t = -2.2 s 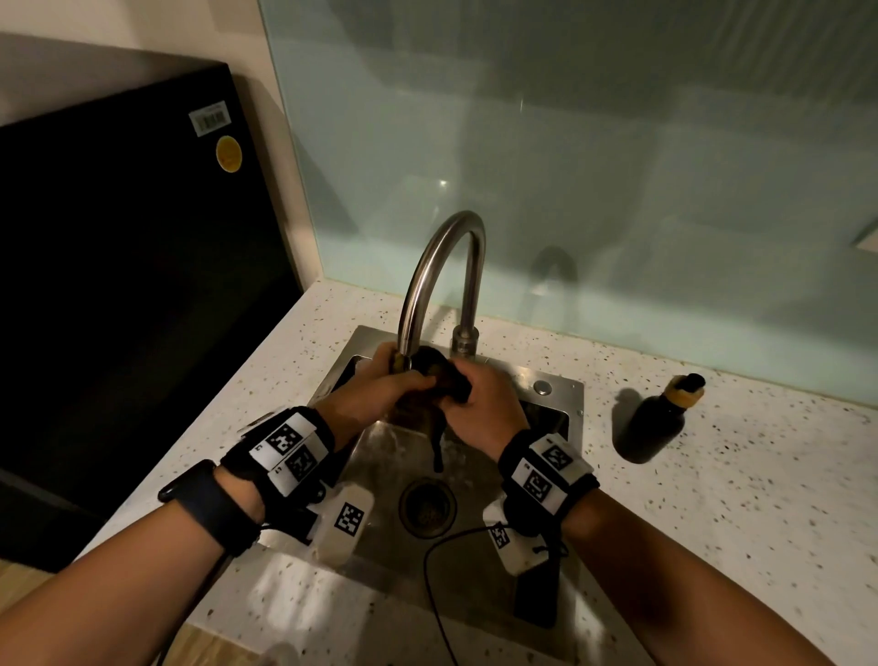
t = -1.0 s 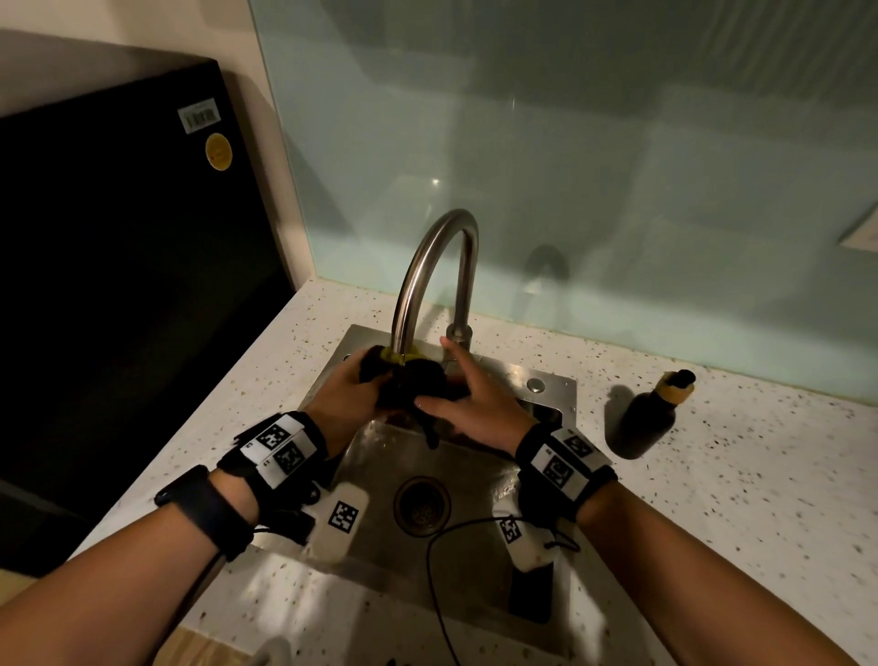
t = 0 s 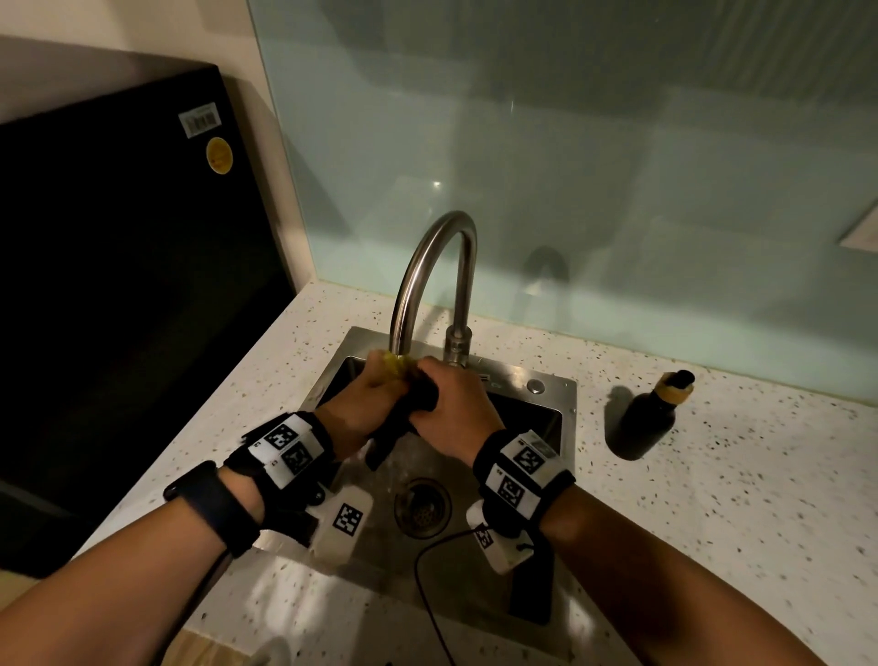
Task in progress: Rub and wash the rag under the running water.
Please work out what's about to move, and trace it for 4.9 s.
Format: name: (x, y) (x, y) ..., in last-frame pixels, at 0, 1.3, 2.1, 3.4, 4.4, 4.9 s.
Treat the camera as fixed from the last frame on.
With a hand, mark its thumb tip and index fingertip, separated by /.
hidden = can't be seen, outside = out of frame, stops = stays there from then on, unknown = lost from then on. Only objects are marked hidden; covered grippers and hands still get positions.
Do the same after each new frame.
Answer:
yellow and dark gray rag: (409, 393) (411, 387) (416, 393) (408, 390) (410, 396) (383, 384)
left hand: (416, 380)/(422, 382) (402, 364)/(419, 369) (407, 367)/(414, 364) (414, 398)/(411, 370) (417, 385)/(403, 369) (417, 402)/(410, 376)
right hand: (408, 407)/(405, 381) (388, 417)/(410, 358) (404, 418)/(410, 363) (379, 433)/(397, 357) (399, 417)/(400, 374) (405, 419)/(395, 370)

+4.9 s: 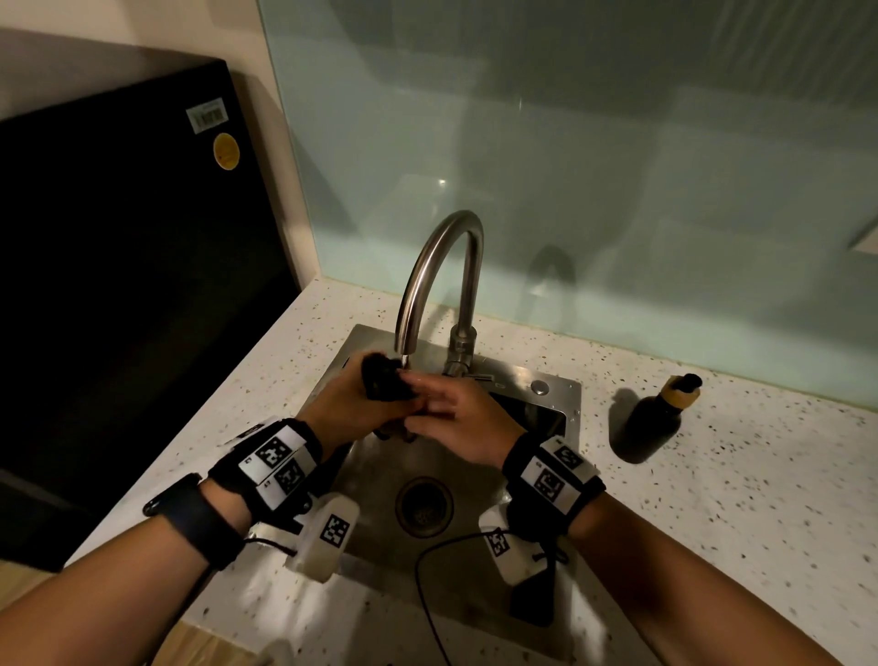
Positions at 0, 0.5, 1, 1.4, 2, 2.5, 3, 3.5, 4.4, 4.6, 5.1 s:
yellow and dark gray rag: (387, 383) (419, 389) (412, 393) (414, 392) (405, 394) (417, 389) (422, 380) (415, 387) (419, 390) (425, 382) (411, 398)
left hand: (421, 402)/(414, 376) (426, 399)/(412, 363) (393, 396)/(402, 371) (437, 402)/(412, 364) (428, 397)/(414, 367) (419, 394)/(415, 369) (424, 399)/(417, 360) (416, 375)/(415, 368) (412, 385)/(413, 364) (418, 394)/(414, 347) (396, 360)/(396, 358)
right hand: (409, 419)/(399, 369) (406, 427)/(410, 359) (404, 422)/(410, 354) (409, 420)/(411, 369) (410, 388)/(406, 361) (422, 385)/(425, 345) (429, 375)/(424, 356) (396, 420)/(406, 347) (404, 425)/(421, 357) (434, 404)/(430, 391) (391, 433)/(408, 356)

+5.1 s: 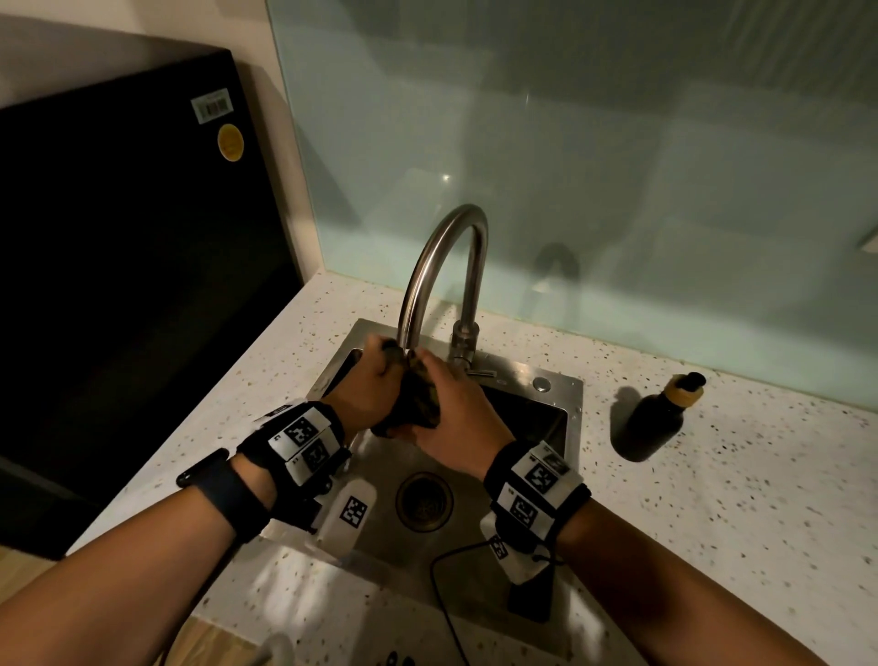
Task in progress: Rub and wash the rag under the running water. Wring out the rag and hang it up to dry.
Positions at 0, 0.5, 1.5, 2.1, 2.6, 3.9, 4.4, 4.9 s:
yellow and dark gray rag: (413, 393) (415, 383) (419, 390) (408, 407) (402, 412) (451, 405) (459, 412) (461, 411)
left hand: (399, 354)/(398, 352) (431, 365)/(413, 344) (444, 402)/(421, 367) (413, 411)/(408, 375) (414, 412)/(407, 378) (472, 396)/(455, 370) (445, 422)/(458, 374) (448, 422)/(456, 375)
right hand: (392, 427)/(410, 351) (408, 405)/(411, 365) (406, 429)/(419, 383) (462, 394)/(461, 366) (493, 361)/(490, 363) (442, 430)/(454, 372) (438, 455)/(434, 411) (435, 448)/(435, 393)

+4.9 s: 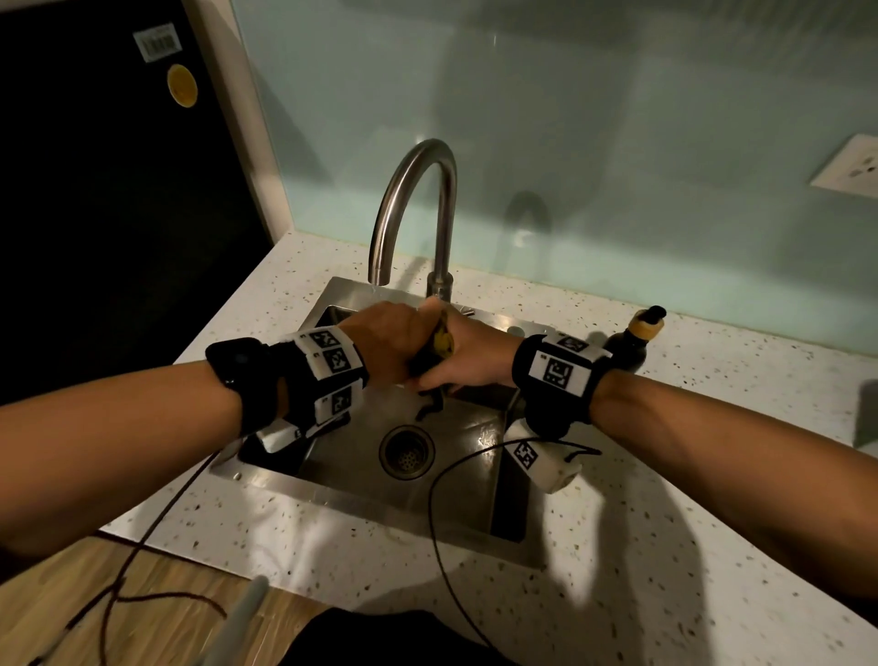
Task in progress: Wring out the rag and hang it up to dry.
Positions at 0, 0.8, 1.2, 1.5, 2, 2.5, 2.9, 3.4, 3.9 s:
yellow and dark gray rag: (435, 350) (424, 333) (425, 341) (443, 314) (444, 305) (438, 346) (417, 386) (423, 401) (429, 372)
left hand: (423, 362)/(429, 317) (399, 329)/(402, 307) (426, 365)/(417, 375) (440, 334)/(421, 328) (422, 315)/(420, 318) (424, 378)/(427, 321) (402, 389)/(403, 355) (395, 405)/(378, 409) (428, 381)/(415, 363)
right hand: (411, 383)/(409, 333) (434, 354)/(429, 342) (452, 338)/(438, 319) (454, 337)/(440, 304) (424, 349)/(439, 284) (438, 381)/(446, 317) (402, 427)/(404, 400) (424, 420)/(428, 390) (450, 392)/(443, 376)

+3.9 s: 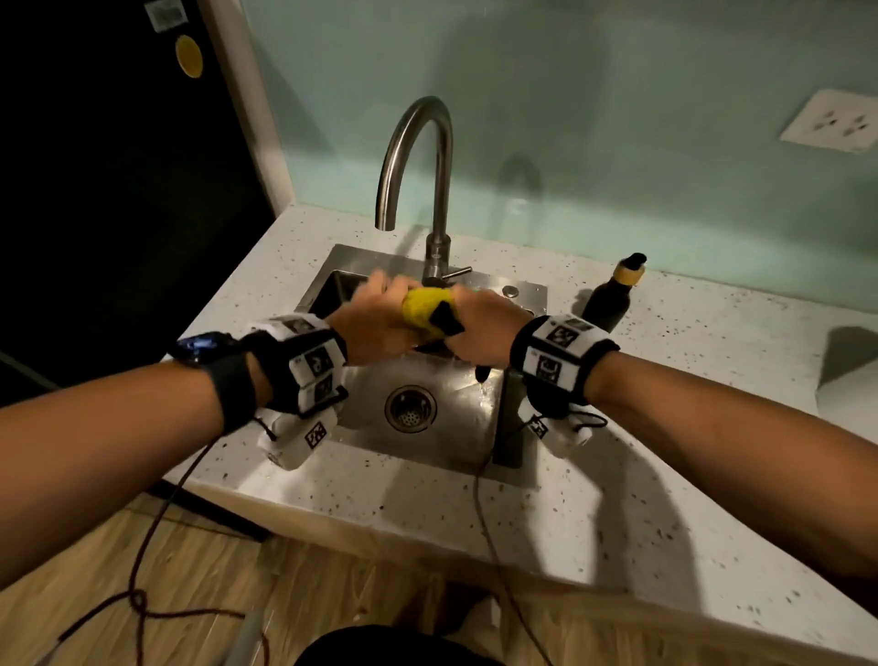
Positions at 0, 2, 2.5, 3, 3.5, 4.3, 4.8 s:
yellow and dark gray rag: (432, 312) (449, 299) (454, 286) (471, 266) (477, 308) (471, 300) (457, 286)
left hand: (432, 316)/(420, 305) (442, 310)/(419, 304) (453, 310)/(459, 306) (463, 317)/(457, 259) (452, 328)/(492, 248) (455, 291)/(479, 256) (458, 301)/(435, 283)
right hand: (451, 329)/(445, 316) (467, 308)/(454, 290) (470, 294)/(463, 276) (456, 290)/(447, 260) (455, 325)/(446, 289) (444, 329)/(456, 319) (469, 308)/(473, 302)

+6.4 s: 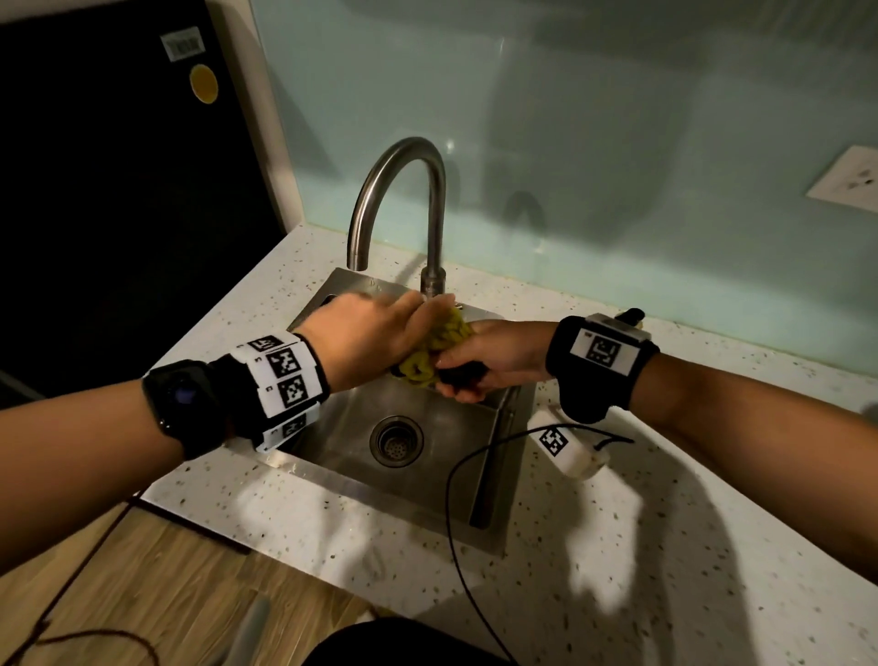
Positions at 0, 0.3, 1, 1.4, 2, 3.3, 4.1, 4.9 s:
yellow and dark gray rag: (439, 350) (426, 349) (409, 328) (419, 331) (473, 332) (523, 336) (719, 327) outside
left hand: (418, 347)/(442, 295) (393, 358)/(406, 338) (397, 365)/(388, 364) (400, 366)/(403, 349) (437, 294)/(433, 298) (554, 274)/(572, 210) (780, 151)/(773, 149) outside
right hand: (431, 360)/(427, 374) (435, 366)/(439, 381) (431, 311)/(440, 319) (436, 333)/(435, 317) (487, 336)/(475, 313) (601, 212)/(568, 229) (825, 108)/(813, 142) outside

